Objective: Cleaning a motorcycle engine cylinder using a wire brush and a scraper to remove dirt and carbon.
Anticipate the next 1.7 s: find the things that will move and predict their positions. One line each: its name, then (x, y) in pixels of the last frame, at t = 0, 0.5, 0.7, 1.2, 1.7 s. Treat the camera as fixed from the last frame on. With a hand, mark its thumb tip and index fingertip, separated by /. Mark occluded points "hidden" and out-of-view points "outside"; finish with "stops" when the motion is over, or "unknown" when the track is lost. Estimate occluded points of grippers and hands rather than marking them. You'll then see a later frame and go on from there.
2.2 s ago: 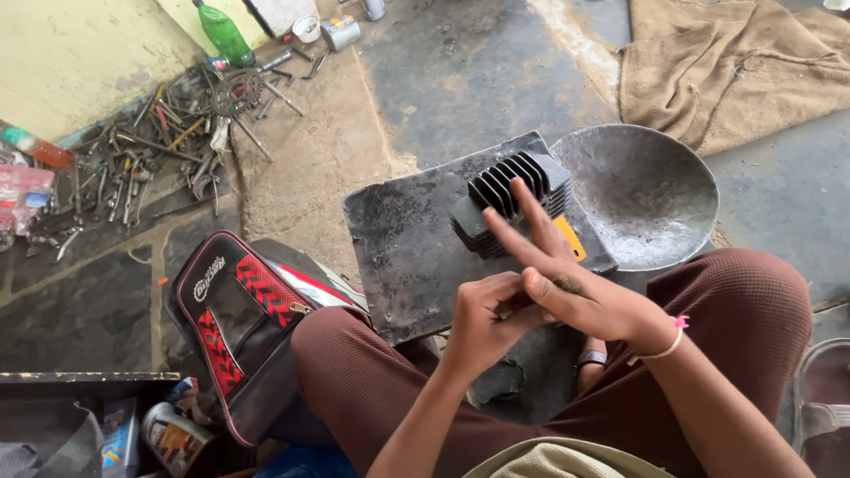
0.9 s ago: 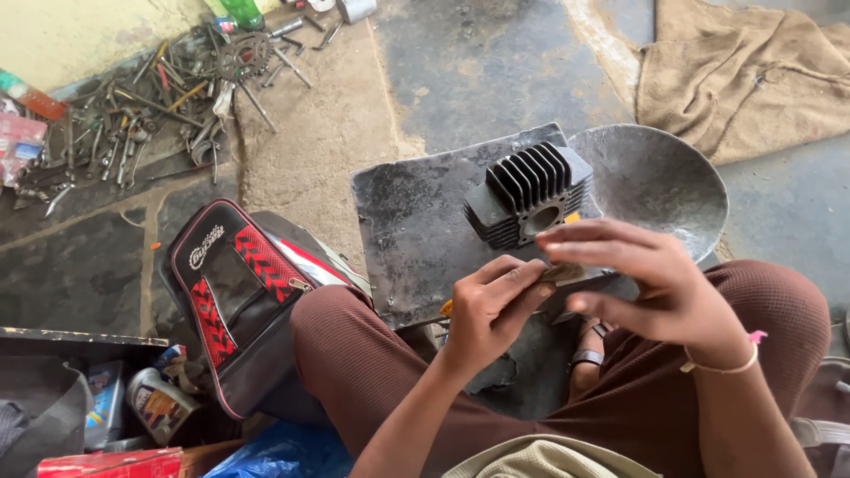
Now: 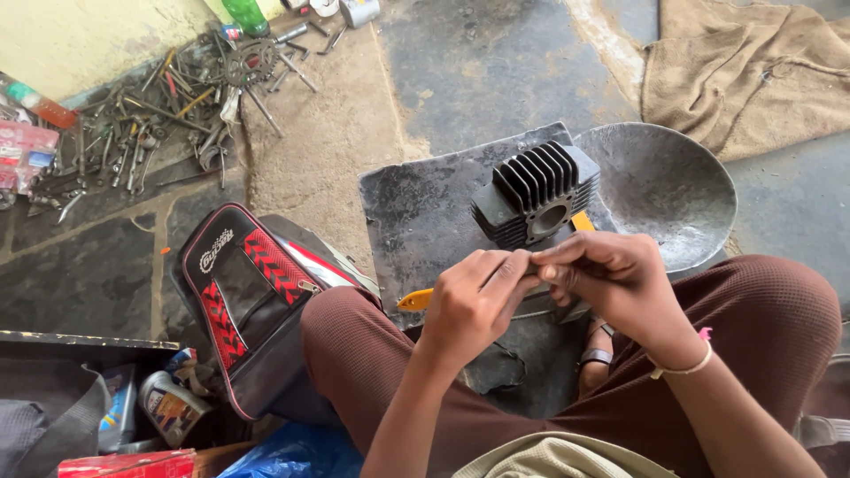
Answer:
yellow-handled bristle brush: (494, 281) (497, 271) (495, 260) (483, 252) (461, 252)
left hand: (536, 280)/(529, 252) (525, 277)/(524, 228) (521, 263)/(515, 217) (502, 258)/(510, 209) (480, 250)/(486, 223)
right hand: (549, 274)/(539, 262) (559, 259)/(550, 248) (556, 257)/(548, 246) (553, 266)/(531, 235) (518, 262)/(535, 267)

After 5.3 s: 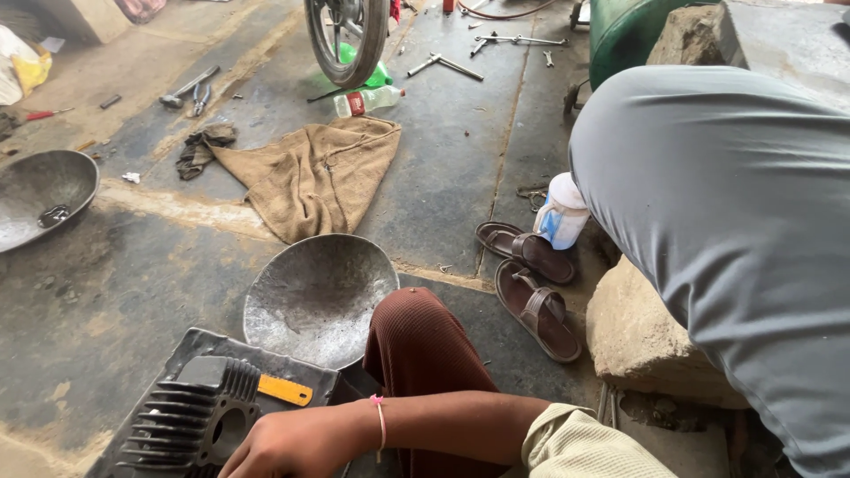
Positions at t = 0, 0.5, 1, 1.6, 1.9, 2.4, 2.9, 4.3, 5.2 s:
black finned engine cylinder: (197, 418) (197, 418) (197, 418) (197, 418) (197, 418) (197, 418) (197, 418) (204, 405) (180, 396)
right hand: outside outside outside outside outside (255, 452)/(272, 477) (204, 450)/(150, 398) (253, 472)/(149, 454) (191, 447)/(139, 408)

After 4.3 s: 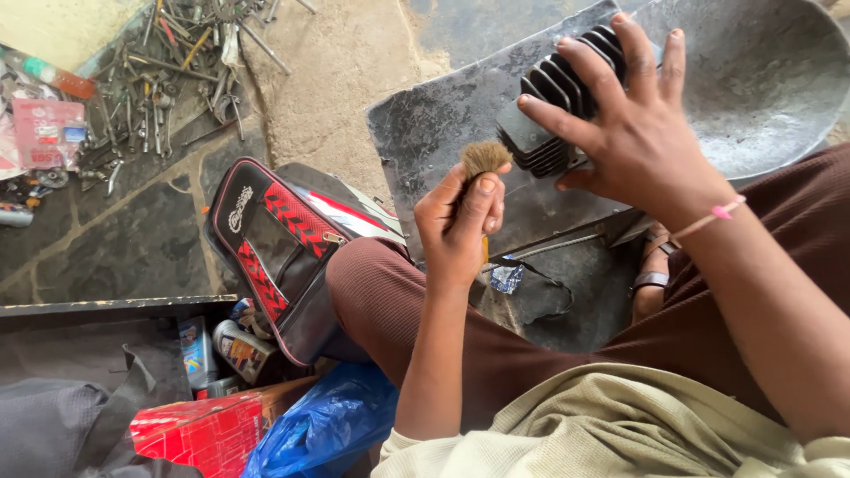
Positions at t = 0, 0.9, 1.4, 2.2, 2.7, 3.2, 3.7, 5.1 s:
yellow-handled bristle brush: (478, 197) (464, 194) (427, 189) (417, 188) (415, 188) (414, 184) (414, 183) (425, 184)
black finned engine cylinder: (574, 100) (554, 74) (561, 92) (553, 119) (550, 121) (549, 125) (557, 123) (569, 129)
left hand: (490, 178)/(505, 162) (477, 176)/(489, 161) (431, 176)/(443, 160) (419, 169)/(428, 153) (417, 167)/(428, 152) (415, 163)/(424, 150) (414, 162)/(423, 150) (427, 163)/(435, 152)
right hand: (563, 193)/(520, 108) (531, 131)/(528, 59) (534, 104)/(557, 51) (561, 75)/(557, 62) (561, 74)/(561, 69) (557, 87)/(585, 42) (575, 76)/(578, 58) (616, 34)/(572, 46)

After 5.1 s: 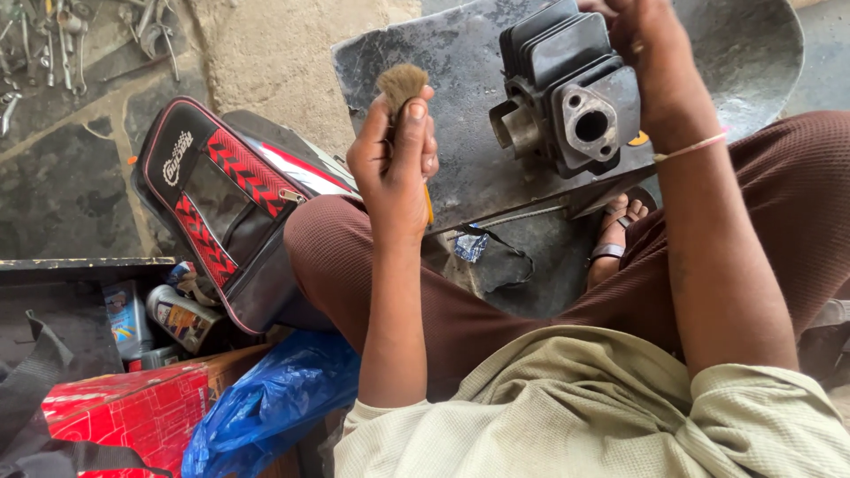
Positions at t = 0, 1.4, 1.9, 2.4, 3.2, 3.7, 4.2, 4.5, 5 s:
yellow-handled bristle brush: (413, 133) (484, 170) (499, 202) (519, 262) (518, 184) (524, 187) (574, 122) (565, 132) (566, 136)
black finned engine cylinder: (567, 90) (571, 65) stops
left hand: (419, 107)/(427, 95) (419, 143)/(440, 122) (437, 175)/(462, 158) (440, 247)/(482, 223) (473, 154)/(462, 144) (464, 143)/(456, 112) (503, 144)/(500, 92) (496, 125)/(494, 98) (475, 115)/(488, 105)
right hand: outside (494, 196)/(500, 166) (530, 199)/(508, 242) (549, 245)/(555, 304) (518, 186)/(512, 167) (521, 196)/(509, 201) (553, 130)/(565, 76) (561, 140)/(538, 106) (546, 142)/(532, 139)

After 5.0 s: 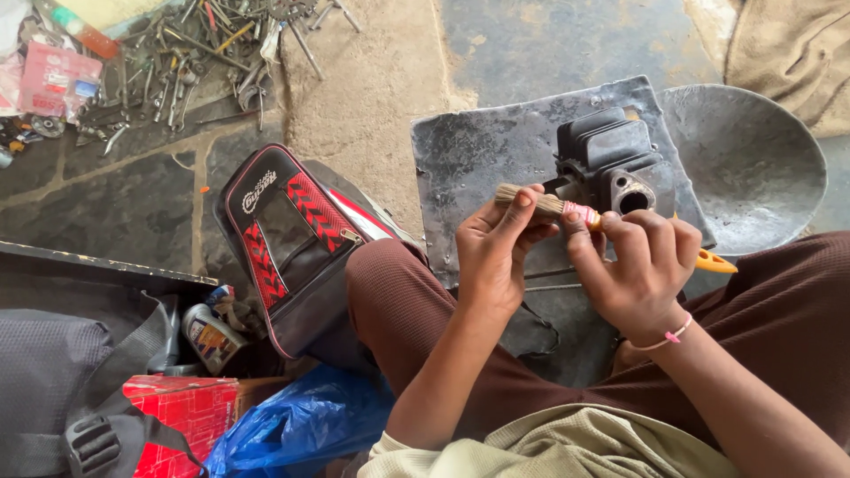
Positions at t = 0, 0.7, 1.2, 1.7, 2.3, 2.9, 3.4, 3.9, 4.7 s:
yellow-handled bristle brush: (600, 222) (579, 224) (578, 248) (568, 273) (570, 288) (575, 283) (593, 259) (588, 249) (623, 294)
left hand: (525, 197)/(535, 191) (533, 204)/(531, 186) (534, 229)/(535, 212) (522, 240)/(528, 224) (508, 254)/(530, 234) (533, 233)/(545, 221) (556, 220)/(557, 199) (546, 218)/(550, 202) (566, 246)/(575, 230)
right hand: (583, 225)/(571, 221) (581, 246)/(569, 195) (578, 274)/(561, 227) (576, 274)/(541, 260) (590, 282)/(536, 291) (582, 262)/(546, 259) (560, 244)/(578, 212) (568, 241)/(570, 222) (614, 250)/(578, 268)

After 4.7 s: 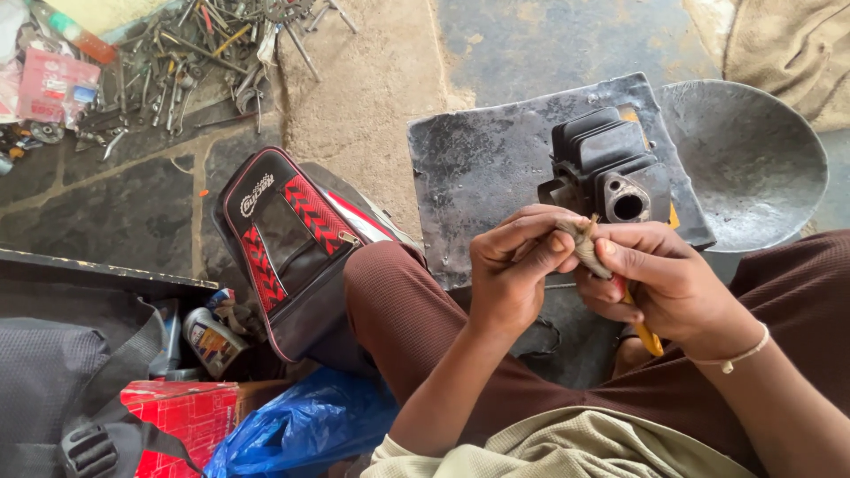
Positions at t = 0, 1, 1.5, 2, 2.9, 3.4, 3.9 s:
yellow-handled bristle brush: (620, 288) (694, 282) (664, 252) (679, 243) (671, 245) (685, 247) (703, 264)
left hand: (562, 241)/(570, 225) (643, 256)/(654, 251) (606, 224)/(621, 279) (606, 221)/(613, 282) (596, 221)/(556, 210) (600, 210)/(563, 199) (589, 220)/(579, 190)
right hand: (611, 243)/(575, 262) (679, 290)/(675, 270) (639, 253)/(633, 233) (621, 230)/(626, 224) (614, 219)/(631, 226) (618, 216)/(631, 221) (618, 228)/(631, 224)

